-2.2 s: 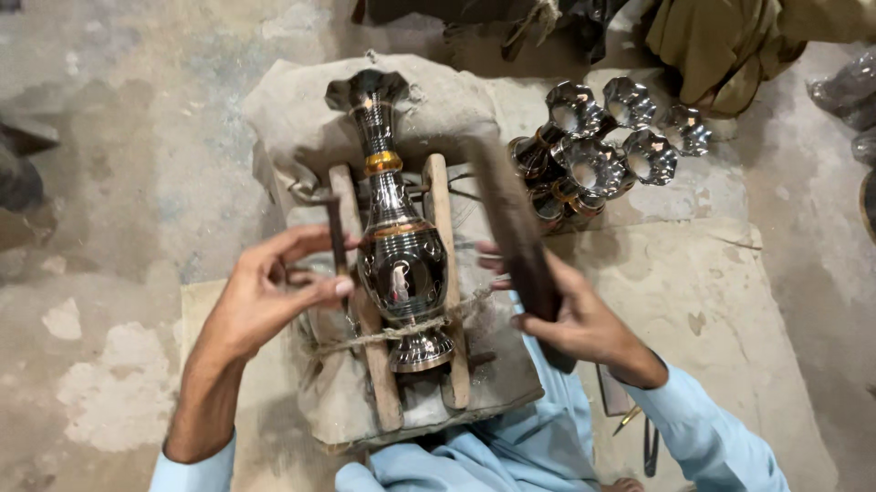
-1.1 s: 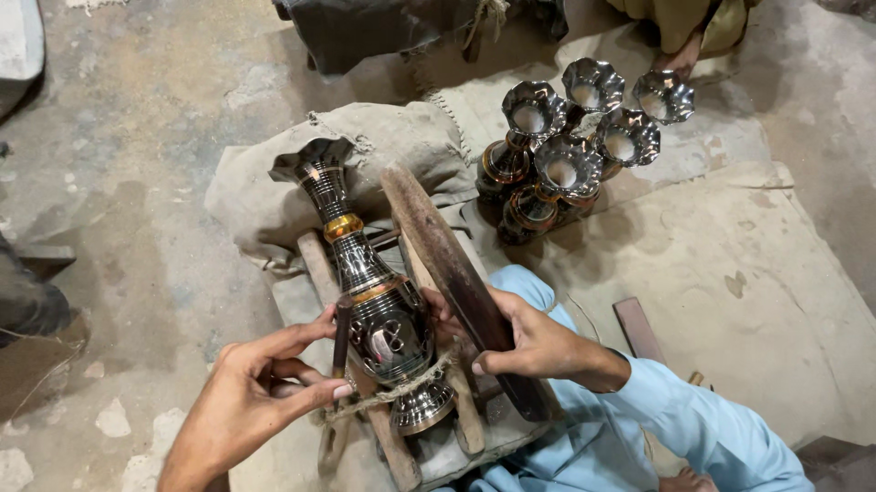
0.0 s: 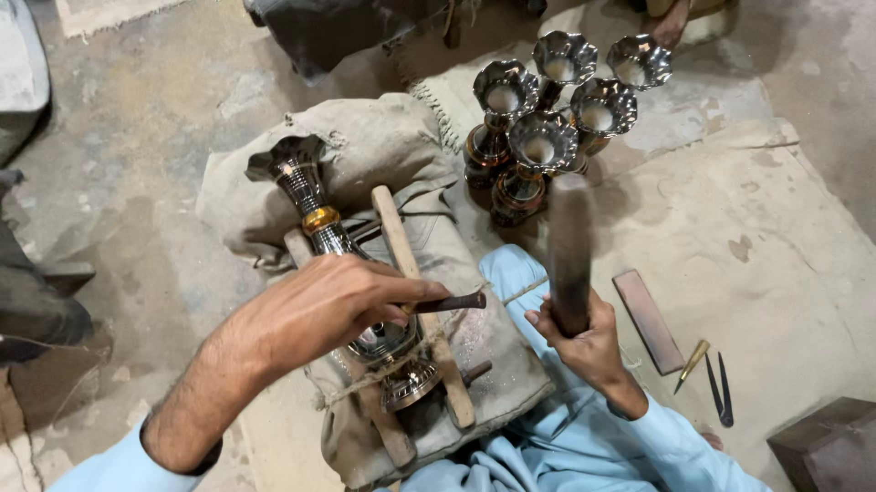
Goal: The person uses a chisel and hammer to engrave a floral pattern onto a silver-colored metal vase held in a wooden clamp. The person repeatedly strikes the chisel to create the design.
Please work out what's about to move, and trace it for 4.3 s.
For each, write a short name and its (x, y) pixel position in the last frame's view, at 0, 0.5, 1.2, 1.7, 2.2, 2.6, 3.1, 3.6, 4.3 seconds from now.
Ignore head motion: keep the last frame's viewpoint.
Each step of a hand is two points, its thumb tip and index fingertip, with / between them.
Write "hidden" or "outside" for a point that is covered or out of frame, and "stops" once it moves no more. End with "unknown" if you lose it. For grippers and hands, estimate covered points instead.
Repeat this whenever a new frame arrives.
dark metal chisel: (438, 305) (447, 324) (440, 324) (435, 287) (440, 285) (416, 261) (392, 258) (345, 270) (318, 280)
wooden striking stick (hammer): (571, 257) (575, 356) (532, 335) (619, 263) (577, 261) (580, 194) (509, 189) (439, 162) (404, 148)
left hand: (397, 312)/(451, 288) (400, 322)/(462, 293) (392, 306)/(458, 296) (401, 310)/(436, 265) (380, 300)/(434, 262) (391, 304)/(407, 249) (380, 298)/(382, 241) (354, 293)/(327, 246) (355, 298)/(303, 273)
right hand: (531, 316)/(546, 304) (525, 332)/(546, 314) (525, 326)/(548, 310) (556, 304)/(576, 285) (568, 286)/(580, 251) (578, 242)/(588, 199) (580, 194)/(550, 144) (528, 161)/(461, 114) (413, 151)/(311, 136)

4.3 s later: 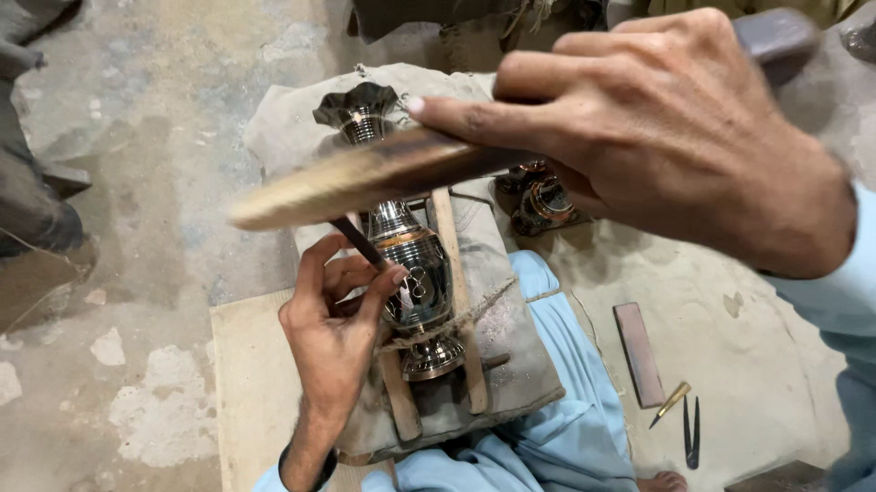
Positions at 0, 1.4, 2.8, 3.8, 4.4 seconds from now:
dark metal chisel: (364, 246) (464, 256) (478, 268) (475, 268) (400, 230)
wooden striking stick (hammer): (513, 137) (558, 243) (512, 294) (549, 286) (513, 250)
left hand: (396, 272)/(351, 236) (435, 287)/(462, 231) (436, 279)/(481, 258) (413, 266)/(468, 247) (409, 258)/(391, 204)
right hand: (515, 142)/(431, 101) (601, 270)/(604, 240) (545, 329)/(538, 283) (546, 302)/(561, 278) (553, 284)/(541, 235)

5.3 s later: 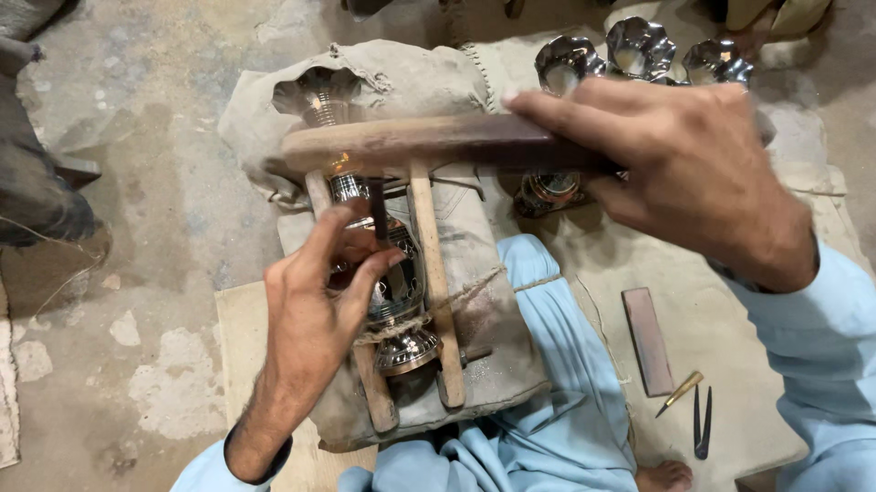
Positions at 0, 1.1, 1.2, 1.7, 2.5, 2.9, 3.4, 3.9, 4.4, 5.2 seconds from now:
dark metal chisel: (379, 223) (435, 229) (440, 231) (450, 250) (474, 270) (403, 169) (404, 174) (401, 179) (410, 184) (413, 188)
wooden striking stick (hammer): (513, 141) (591, 197) (553, 222) (588, 232) (572, 269) (653, 237) (572, 133) (577, 109) (613, 87) (568, 155)
left hand: (385, 253)/(368, 202) (413, 268)/(425, 212) (414, 271)/(430, 214) (411, 284)/(446, 234) (417, 283)/(456, 264) (395, 223)/(394, 157) (393, 228)/(401, 159) (390, 227)/(399, 157) (394, 230)/(408, 156) (395, 236)/(413, 172)
right hand: (577, 155)/(525, 89) (579, 240)/(589, 185) (580, 257)/(580, 201) (572, 279)/(588, 234) (571, 283)/(593, 257) (526, 301)/(540, 264) (584, 224)/(598, 142) (610, 198)/(585, 106) (622, 178)/(630, 83) (614, 196)/(593, 107)

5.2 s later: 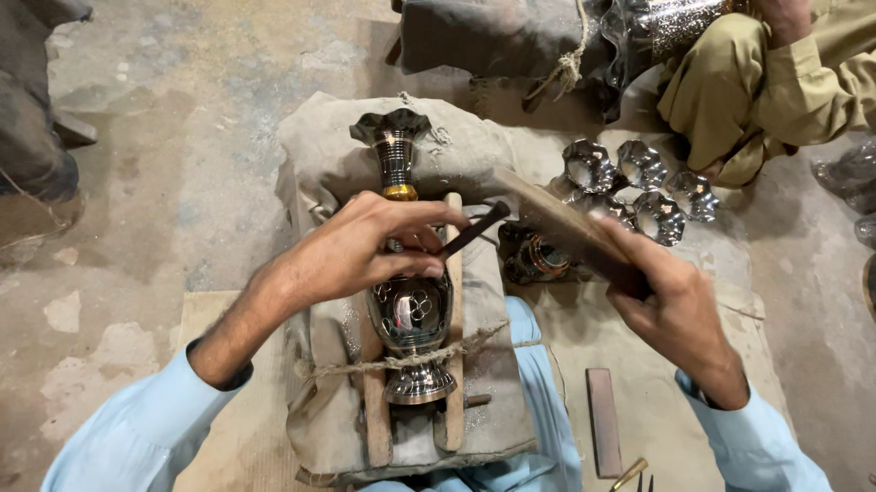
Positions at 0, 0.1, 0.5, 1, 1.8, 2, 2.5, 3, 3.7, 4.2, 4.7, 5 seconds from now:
dark metal chisel: (468, 235) (464, 231) (457, 232) (393, 209) (397, 214) (404, 216) (441, 218) (472, 233) (490, 262) (440, 210) (441, 206) (425, 205)
wooden striking stick (hammer): (582, 239) (604, 225) (586, 237) (559, 223) (501, 99) (516, 118) (566, 135) (615, 189) (642, 281) (569, 256) (580, 146) (556, 144)
left hand: (442, 272)/(471, 222) (439, 269)/(465, 216) (436, 269)/(459, 220) (420, 245)/(393, 199) (414, 255)/(391, 205) (420, 258)/(399, 206) (441, 263)/(434, 203) (449, 270)/(467, 216) (454, 289)/(492, 249) (435, 257)/(435, 199) (436, 255)/(436, 198) (429, 256)/(416, 197)
right hand: (610, 280)/(611, 209) (613, 276)/(621, 206) (621, 286)/(610, 212) (607, 257)/(576, 198) (573, 137)/(516, 67) (585, 157)/(532, 81) (605, 212)/(590, 135) (607, 284)/(610, 213) (594, 309)/(610, 263) (600, 294)/(577, 234) (636, 205)/(594, 125) (593, 169)/(549, 104)

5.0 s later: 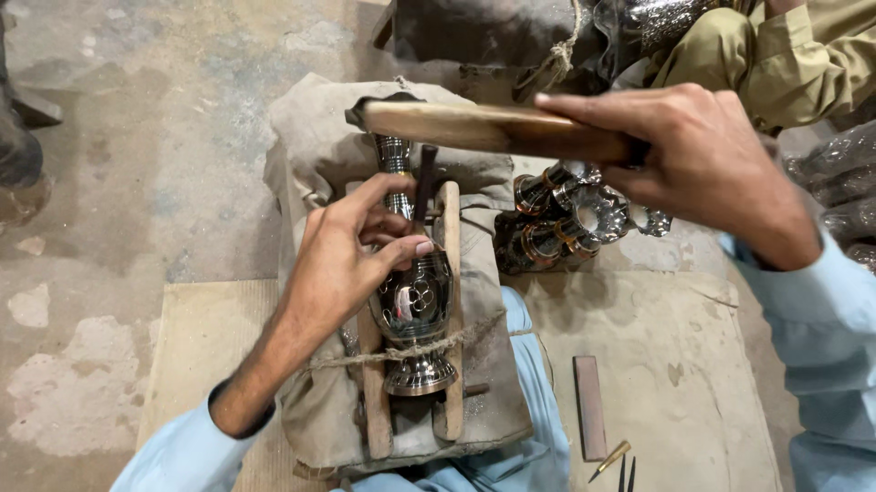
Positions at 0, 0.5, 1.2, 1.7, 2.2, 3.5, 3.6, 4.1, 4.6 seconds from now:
dark metal chisel: (422, 193) (388, 206) (442, 208) (465, 225) (473, 232) (455, 208) (456, 207) (461, 211) (454, 203)
wooden striking stick (hammer): (554, 134) (511, 114) (543, 155) (594, 147) (628, 161) (575, 263) (590, 223) (588, 186) (574, 172)
left hand: (426, 245)/(411, 184) (412, 247)/(380, 199) (433, 256)/(434, 198) (441, 268)/(456, 209) (444, 272)/(470, 221) (442, 260)/(452, 194) (441, 258)/(453, 193) (442, 256)/(454, 195) (433, 256)/(442, 197)
right hand: (590, 161)/(550, 94) (556, 122)/(488, 61) (595, 207)/(559, 120) (602, 246)/(626, 153) (606, 261)/(604, 203) (594, 301)/(577, 242) (606, 274)/(597, 214) (639, 237)/(629, 160) (633, 216)/(612, 140)

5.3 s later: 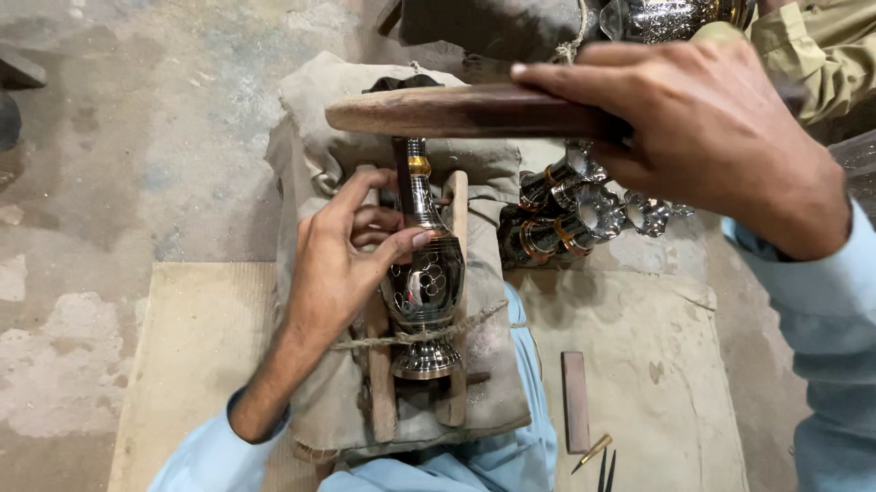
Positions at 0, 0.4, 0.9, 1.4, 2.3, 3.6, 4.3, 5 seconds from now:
dark metal chisel: (405, 189) (383, 200) (387, 203) (402, 208) (474, 226) (464, 204) (466, 205) (451, 199)
wooden striking stick (hammer): (547, 112) (443, 62) (461, 74) (521, 120) (642, 144) (573, 258) (611, 173) (591, 161)
left hand: (425, 232)/(402, 182) (418, 240)/(380, 192) (412, 240)/(383, 198) (423, 245)/(400, 197) (449, 262)/(476, 207) (444, 250)/(463, 186) (446, 250)/(463, 191) (435, 244)/(447, 185)
right hand: (585, 121)/(536, 56) (537, 98)/(462, 44) (571, 107)/(516, 7) (593, 145)/(528, 58) (640, 248)/(632, 163) (603, 300)/(588, 238) (650, 234)/(650, 157) (657, 208)/(632, 131)

